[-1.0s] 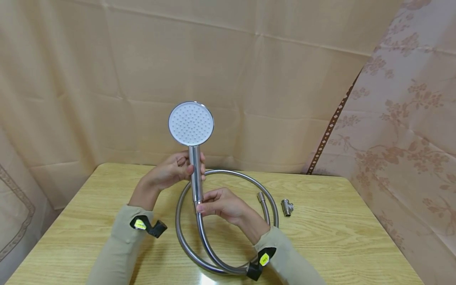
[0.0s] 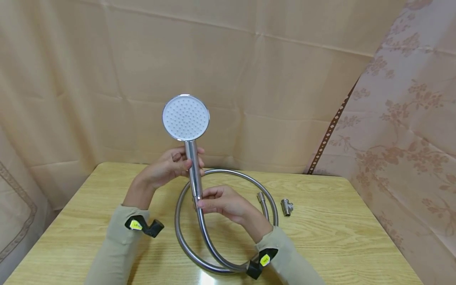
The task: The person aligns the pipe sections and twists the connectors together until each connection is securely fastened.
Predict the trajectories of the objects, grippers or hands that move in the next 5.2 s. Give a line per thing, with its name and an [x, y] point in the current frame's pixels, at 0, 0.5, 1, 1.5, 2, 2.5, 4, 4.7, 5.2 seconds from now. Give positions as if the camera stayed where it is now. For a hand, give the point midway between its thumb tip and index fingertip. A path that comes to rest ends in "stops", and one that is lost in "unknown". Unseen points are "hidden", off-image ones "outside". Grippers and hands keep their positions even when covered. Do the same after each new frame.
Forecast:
chrome handheld shower head: [189, 135] [187, 135] [187, 135] [179, 139] [171, 139] [160, 158] [149, 175] [147, 183] [148, 185]
flexible metal shower hose: [221, 260] [221, 258] [224, 262] [226, 265] [218, 257] [228, 278] [220, 273] stops
left hand: [200, 159] [199, 156] [199, 155] [192, 157] [184, 156] [174, 172] [162, 190] [159, 197] [157, 198]
right hand: [197, 204] [197, 207] [200, 208] [202, 208] [205, 201] [226, 208] [282, 195] [285, 199] [285, 201]

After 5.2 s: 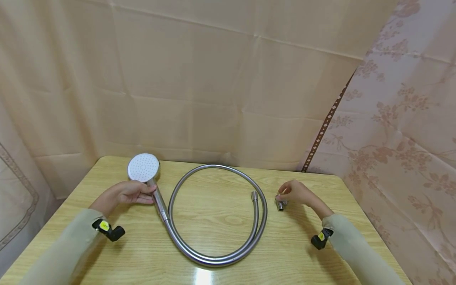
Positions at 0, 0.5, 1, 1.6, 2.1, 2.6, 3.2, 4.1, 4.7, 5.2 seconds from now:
left hand: [157, 190] [156, 191] [156, 191] [154, 192] [154, 192] [153, 193] [151, 195] [166, 175] [205, 172] [236, 190]

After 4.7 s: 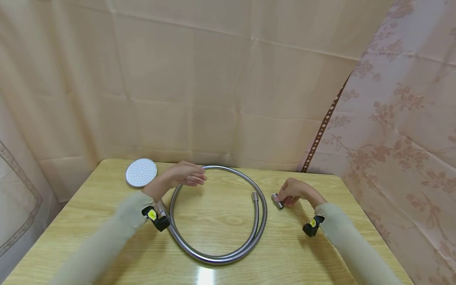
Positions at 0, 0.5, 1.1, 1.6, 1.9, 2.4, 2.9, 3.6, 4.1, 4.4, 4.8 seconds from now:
left hand: [206, 173] [236, 191] [251, 199] [256, 203] [257, 207] [256, 205] [260, 205] [268, 196] [266, 193] [267, 200] [268, 195]

